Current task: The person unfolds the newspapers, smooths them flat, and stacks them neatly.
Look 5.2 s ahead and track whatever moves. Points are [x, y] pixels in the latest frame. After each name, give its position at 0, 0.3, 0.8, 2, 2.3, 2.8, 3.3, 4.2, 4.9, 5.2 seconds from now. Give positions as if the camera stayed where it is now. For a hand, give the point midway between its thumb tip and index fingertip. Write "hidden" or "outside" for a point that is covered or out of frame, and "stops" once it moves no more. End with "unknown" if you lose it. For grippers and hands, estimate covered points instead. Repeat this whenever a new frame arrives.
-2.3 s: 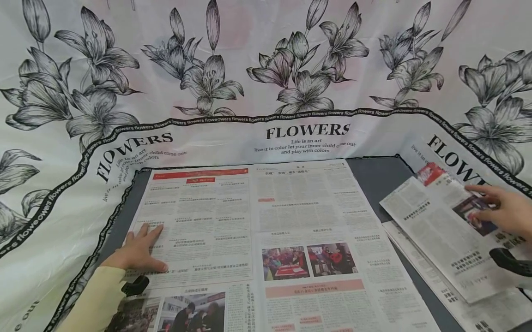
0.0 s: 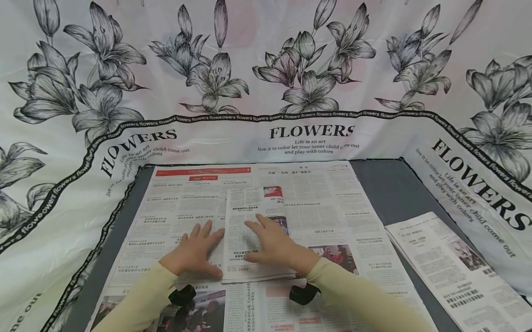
newspaper with colorful city photos: [258, 232] [258, 232] [258, 232] [256, 236] [268, 232] [288, 229] [291, 232] [292, 232] [293, 234] [286, 238]
right hand: [250, 237] [230, 258] [229, 260] [268, 215] [306, 209] [339, 221] [351, 226] [351, 243] [353, 218] [340, 214]

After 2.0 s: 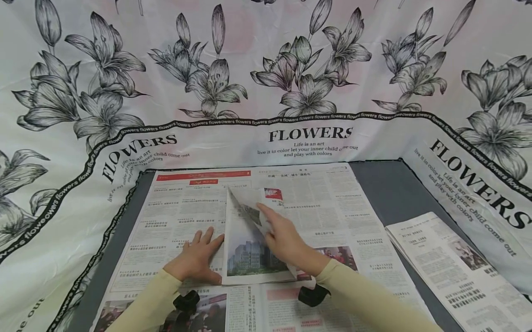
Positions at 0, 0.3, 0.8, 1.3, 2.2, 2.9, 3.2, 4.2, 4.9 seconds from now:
newspaper with colorful city photos: [256, 238] [268, 234] [288, 231] [291, 234] [292, 234] [294, 236] [287, 240] [268, 242] [267, 243]
right hand: [267, 217] [305, 211] [338, 222] [351, 227] [352, 244] [353, 219] [340, 215] [312, 217] [320, 228]

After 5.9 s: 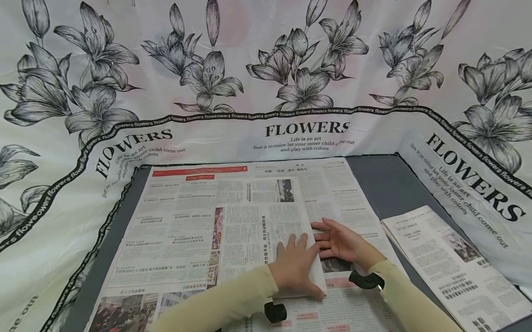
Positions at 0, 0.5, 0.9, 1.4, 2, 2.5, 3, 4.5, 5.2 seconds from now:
newspaper with colorful city photos: [264, 237] [263, 236] [264, 236] [263, 237] [268, 237] [252, 232] [253, 224] [254, 228] [254, 229]
left hand: [327, 267] [322, 262] [320, 252] [309, 234] [273, 207] [199, 194] [156, 225] [235, 246] [252, 231]
right hand: [318, 221] [319, 222] [319, 222] [315, 225] [314, 228] [320, 220] [347, 217] [346, 208] [299, 228]

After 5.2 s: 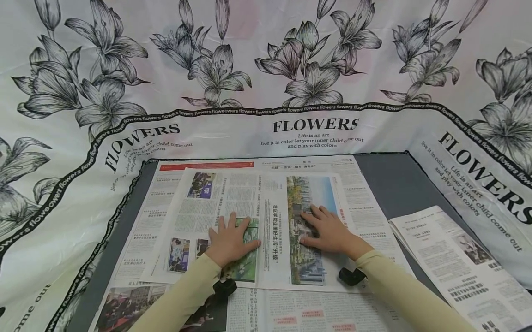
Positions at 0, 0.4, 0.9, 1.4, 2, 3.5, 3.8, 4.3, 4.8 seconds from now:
newspaper with colorful city photos: [260, 225] [261, 232] [259, 237] [262, 233] stops
left hand: [259, 227] [262, 216] [269, 219] [275, 225] [278, 227] unknown
right hand: [306, 226] [306, 248] [303, 245] [341, 209] [341, 208] [329, 236] [332, 239] stops

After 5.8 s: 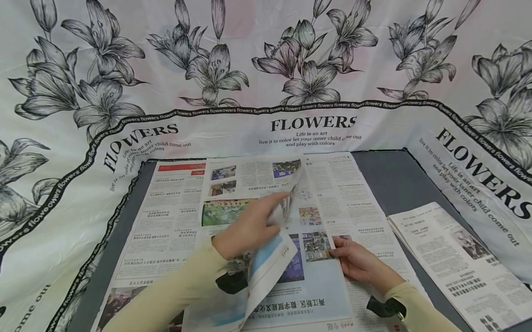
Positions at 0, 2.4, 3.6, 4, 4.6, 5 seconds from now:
left hand: [287, 208] [139, 262] [120, 275] [123, 273] [146, 217] [235, 208]

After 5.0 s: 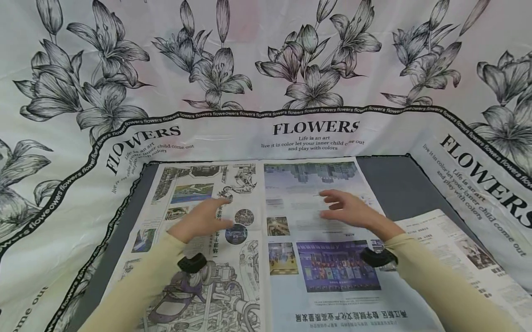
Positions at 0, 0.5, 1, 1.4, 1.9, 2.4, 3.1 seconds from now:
left hand: [236, 211] [258, 233] [231, 234] [179, 236] [174, 236] [221, 226] [175, 234]
right hand: [323, 203] [280, 233] [297, 232] [342, 228] [352, 227] [314, 223] [352, 228]

